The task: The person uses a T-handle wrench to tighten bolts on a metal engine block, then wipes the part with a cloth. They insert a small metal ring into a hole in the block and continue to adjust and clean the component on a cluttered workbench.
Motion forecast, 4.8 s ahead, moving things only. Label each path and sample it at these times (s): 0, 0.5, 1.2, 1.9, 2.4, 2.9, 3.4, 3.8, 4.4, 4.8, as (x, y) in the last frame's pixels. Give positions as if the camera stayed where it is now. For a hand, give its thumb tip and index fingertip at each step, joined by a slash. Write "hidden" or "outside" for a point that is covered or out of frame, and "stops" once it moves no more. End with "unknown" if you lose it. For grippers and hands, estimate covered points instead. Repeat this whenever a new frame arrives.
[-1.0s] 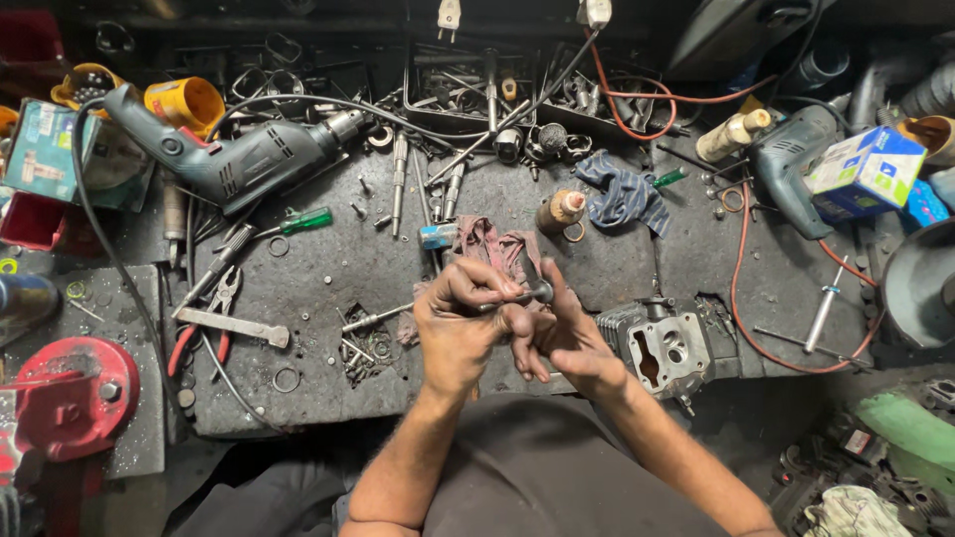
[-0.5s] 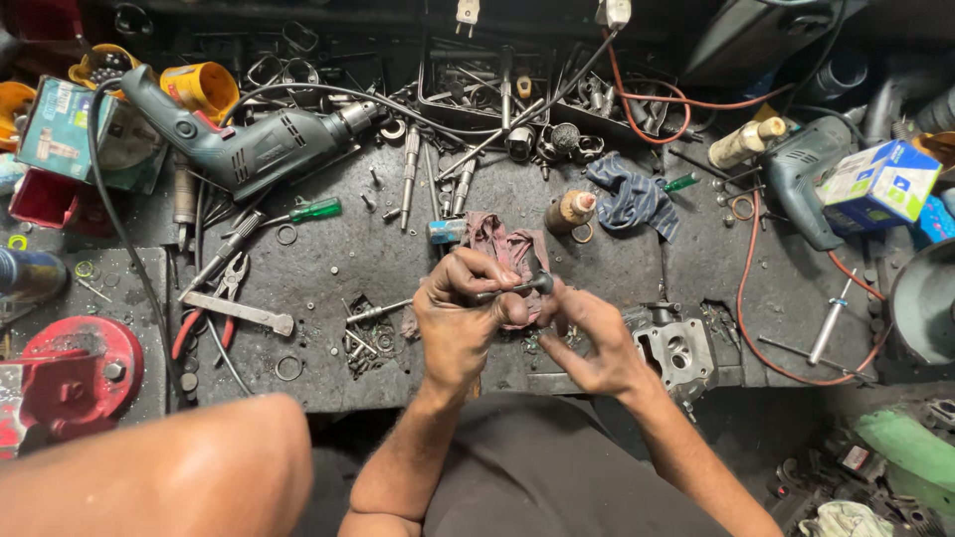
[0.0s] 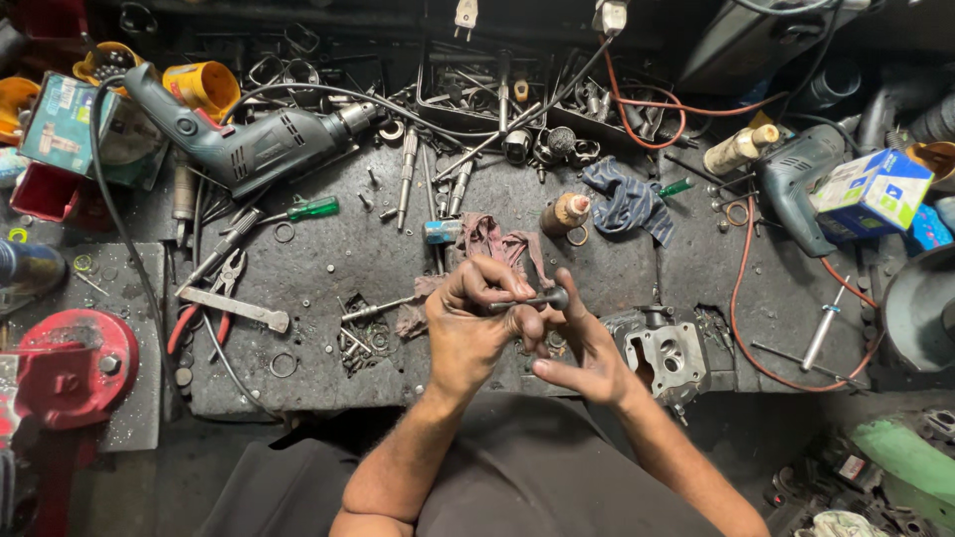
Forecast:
metal engine cylinder head: (658, 359) (658, 359) (658, 359) (658, 359) (642, 371) (640, 370) (633, 366) (642, 381) (649, 389) (643, 384)
small metal engine valve: (548, 298) (574, 311) (652, 319) (689, 374) (670, 364) (659, 375) (653, 373) (651, 392) (655, 400) (642, 393)
left hand: (537, 310)/(500, 307) (557, 321)/(524, 319) (645, 336)/(608, 337) (706, 431)/(711, 422) (627, 395)/(588, 354) (609, 387)/(581, 335) (601, 379)/(577, 328) (606, 395)/(582, 343) (608, 396)/(598, 344) (610, 393)/(592, 337)
right hand: (539, 370)/(567, 269) (563, 367)/(597, 271) (662, 419)/(645, 321) (702, 365)/(708, 357) (663, 377)/(679, 357) (658, 382)/(668, 366) (659, 400)/(656, 370) (672, 415)/(674, 378) (677, 422)/(679, 392) (667, 404)/(664, 378)

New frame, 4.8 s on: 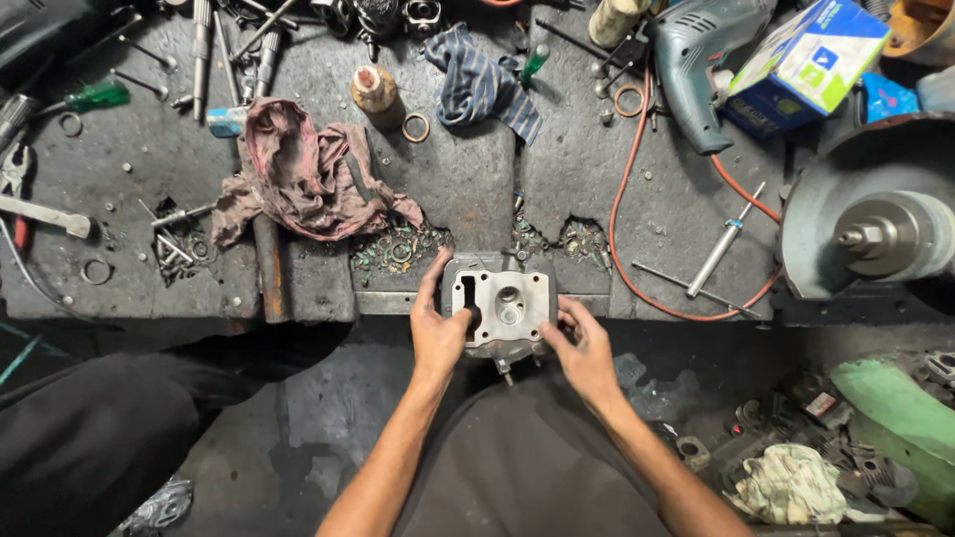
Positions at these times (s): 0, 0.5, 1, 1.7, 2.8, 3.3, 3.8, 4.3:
metal engine cylinder head: (503, 306) (563, 294) (566, 294) (553, 298) hidden (570, 299) stops
small metal engine valve: (510, 316) (572, 302) (575, 301) hidden hidden hidden hidden hidden
dirty pink rag: (306, 179) (306, 179) (306, 179) (306, 179) (260, 164) (305, 193) (332, 186) hidden
left hand: (468, 315)/(450, 253) (527, 302)/(515, 241) (530, 297)/(514, 238) (450, 261)/(419, 222) (282, 325)/(267, 308) (310, 254)/(307, 236) (318, 208)/(308, 164) (280, 191)/(249, 138)
right hand: (543, 329)/(547, 302) (602, 312)/(608, 286) (605, 311)/(612, 280) (586, 259)/(586, 236) (300, 131)/(307, 117) (334, 163)/(317, 137) (389, 275)/(387, 252) (460, 171)/(473, 135)

